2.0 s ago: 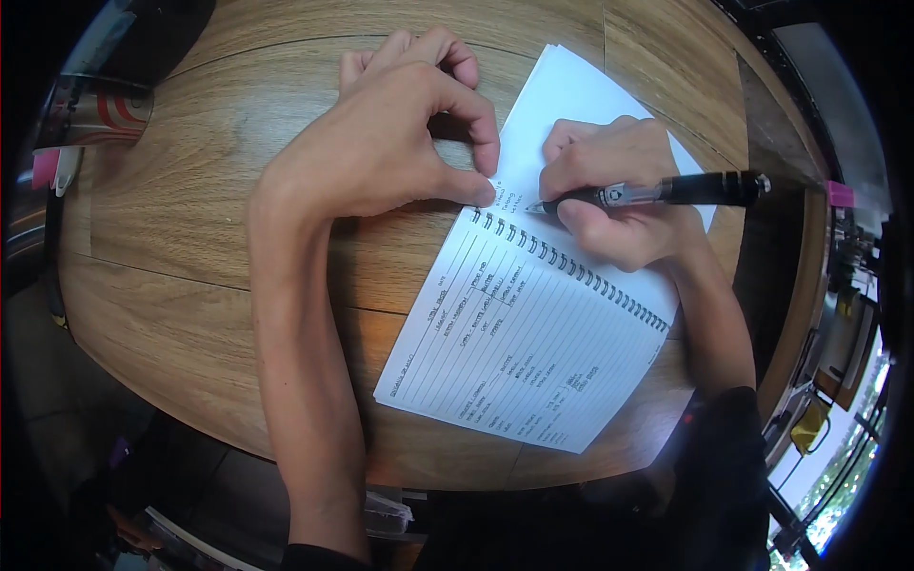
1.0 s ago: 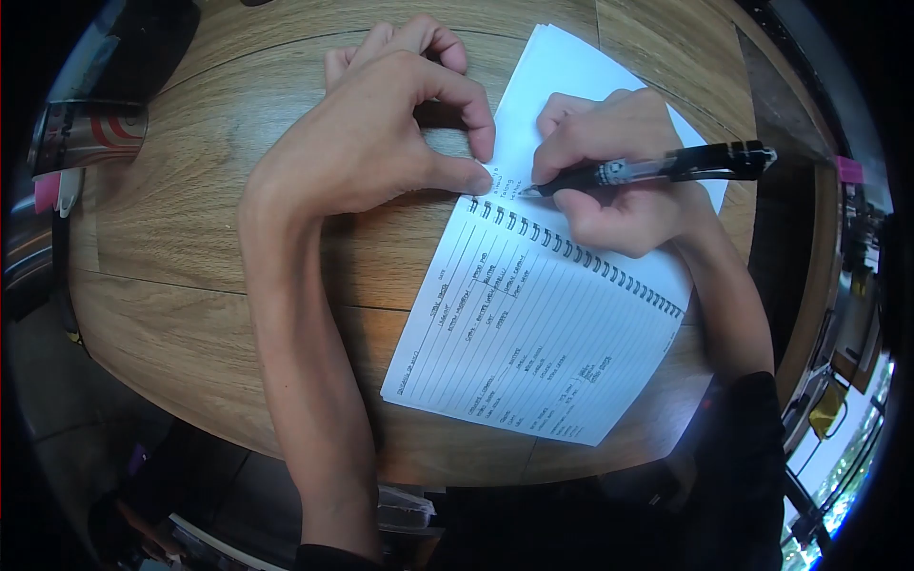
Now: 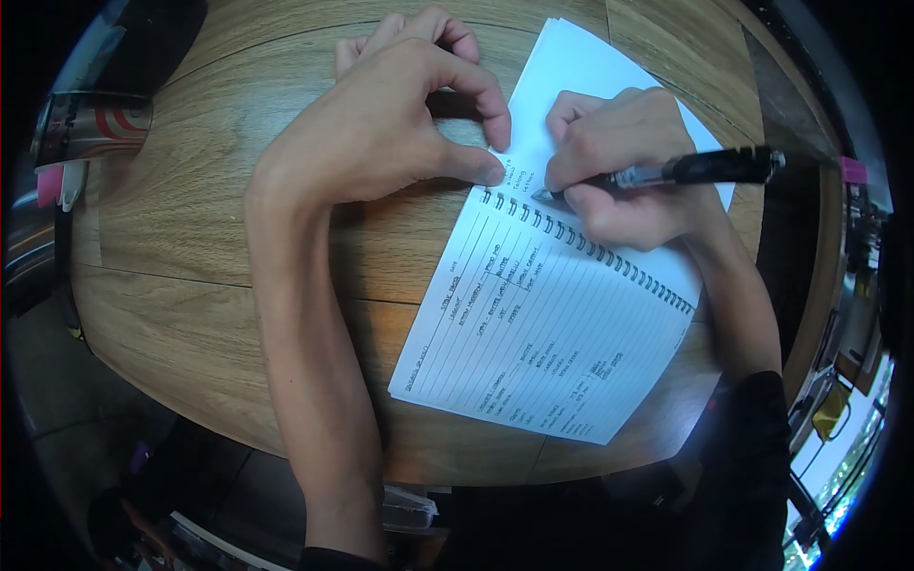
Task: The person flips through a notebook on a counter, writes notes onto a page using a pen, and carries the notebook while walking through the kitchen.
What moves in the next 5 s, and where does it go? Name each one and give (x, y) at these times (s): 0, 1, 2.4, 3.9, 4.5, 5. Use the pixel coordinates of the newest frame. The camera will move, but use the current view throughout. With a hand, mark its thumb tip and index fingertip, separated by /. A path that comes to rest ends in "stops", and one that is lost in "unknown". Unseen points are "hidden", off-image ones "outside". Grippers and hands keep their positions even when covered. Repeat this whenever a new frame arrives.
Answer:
black and clear click pen: (660, 173) (664, 154) (652, 149) (655, 142) (656, 145) hidden

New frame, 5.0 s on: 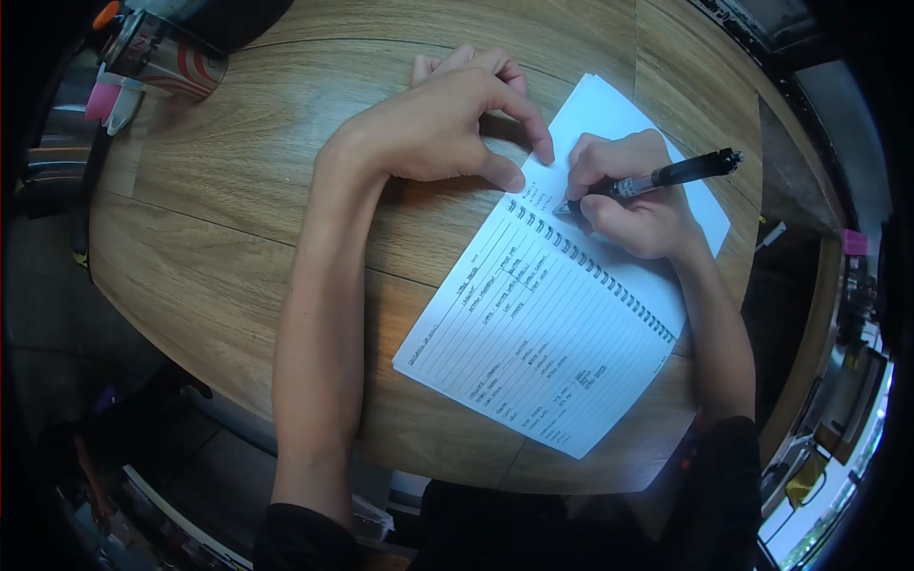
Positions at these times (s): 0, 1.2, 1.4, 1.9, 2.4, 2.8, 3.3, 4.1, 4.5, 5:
white spiral notebook: (577, 268) (597, 281) (596, 300) (657, 493) outside outside outside outside outside outside
black and clear click pen: hidden (663, 155) (663, 191) (576, 434) outside outside outside outside outside outside
left hand: (506, 194)/(531, 158) (560, 248)/(485, 199) (562, 276)/(520, 237) outside/(663, 547) outside outside outside outside outside outside

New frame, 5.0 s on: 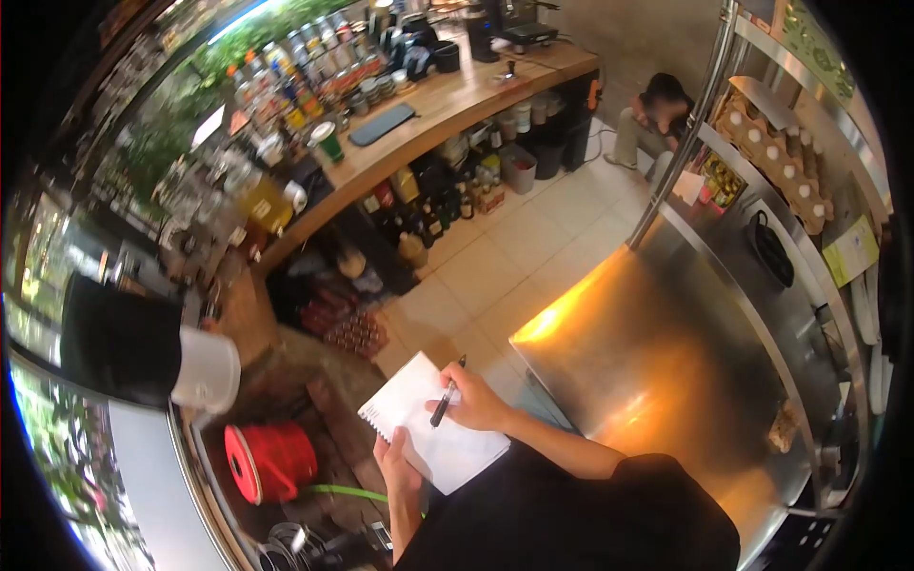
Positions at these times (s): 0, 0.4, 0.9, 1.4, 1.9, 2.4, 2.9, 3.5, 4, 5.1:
white spiral notebook: (433, 427) (422, 243) (510, 146) (544, 89) (582, 90) (580, 148) (579, 191) (587, 188) (577, 193) (577, 185)
black and clear click pen: (447, 395) (463, 252) (526, 173) (556, 105) (587, 111) (588, 165) (586, 209) (579, 208) (571, 210) (581, 210)
left hand: (404, 427)/(399, 410) (403, 243)/(409, 239) (496, 152)/(502, 154) (530, 80)/(535, 88) (580, 92)/(583, 98) (575, 146)/(572, 147) (568, 189)/(558, 188) (576, 186)/(573, 188) (565, 191)/(561, 189) (567, 188)/(561, 186)
right hand: (430, 406)/(447, 384) (444, 250)/(464, 246) (521, 165)/(531, 170) (550, 102)/(560, 104) (586, 110)/(592, 111) (593, 176)/(601, 185) (580, 201)/(589, 214) (575, 201)/(581, 213) (567, 201)/(573, 216) (576, 203)/(586, 216)

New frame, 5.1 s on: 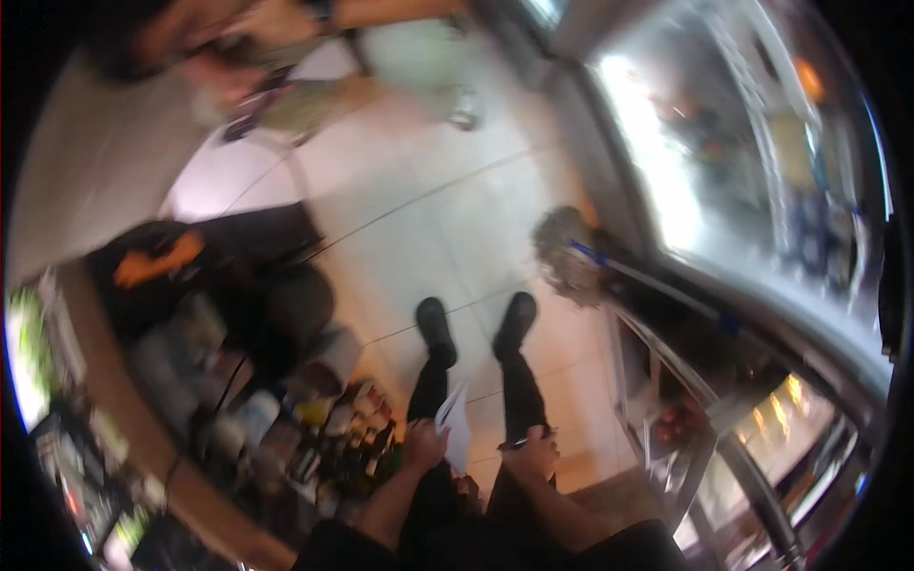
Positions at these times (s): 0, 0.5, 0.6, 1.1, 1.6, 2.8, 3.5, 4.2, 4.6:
white spiral notebook: (453, 424) (431, 533) outside outside outside stops
black and clear click pen: (520, 443) (442, 532) (423, 550) outside outside outside stops
left hand: (447, 430)/(434, 430) (410, 563)/(417, 548) outside outside outside outside stops
right hand: (504, 449)/(534, 433) (544, 461)/(561, 441) (500, 494)/(504, 487) outside outside outside stops

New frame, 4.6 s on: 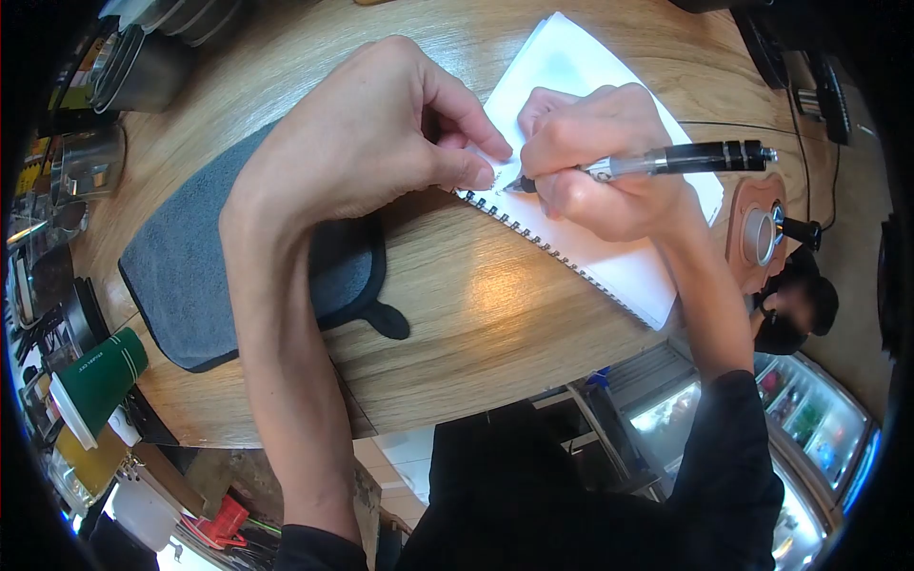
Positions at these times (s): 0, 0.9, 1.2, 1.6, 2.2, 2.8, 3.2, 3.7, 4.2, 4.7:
black and clear click pen: (643, 164) (643, 171) (644, 175) (670, 125) (670, 100) hidden hidden hidden hidden hidden
left hand: (473, 175)/(478, 154) (477, 174)/(483, 154) (482, 173)/(487, 153) (479, 174)/(489, 149) (492, 182)/(500, 157) (353, 116)/(351, 90) (341, 100)/(342, 62) (296, 72)/(294, 47) (279, 66)/(277, 47) (259, 62)/(257, 46)
right hand: (558, 183)/(545, 177) (557, 182)/(543, 174) (556, 177)/(545, 169) (595, 124)/(581, 145) (576, 121)/(560, 119) (517, 197)/(510, 146) (563, 297)/(557, 260) (585, 323)/(579, 296) (590, 328)/(583, 303) (588, 330)/(580, 306)

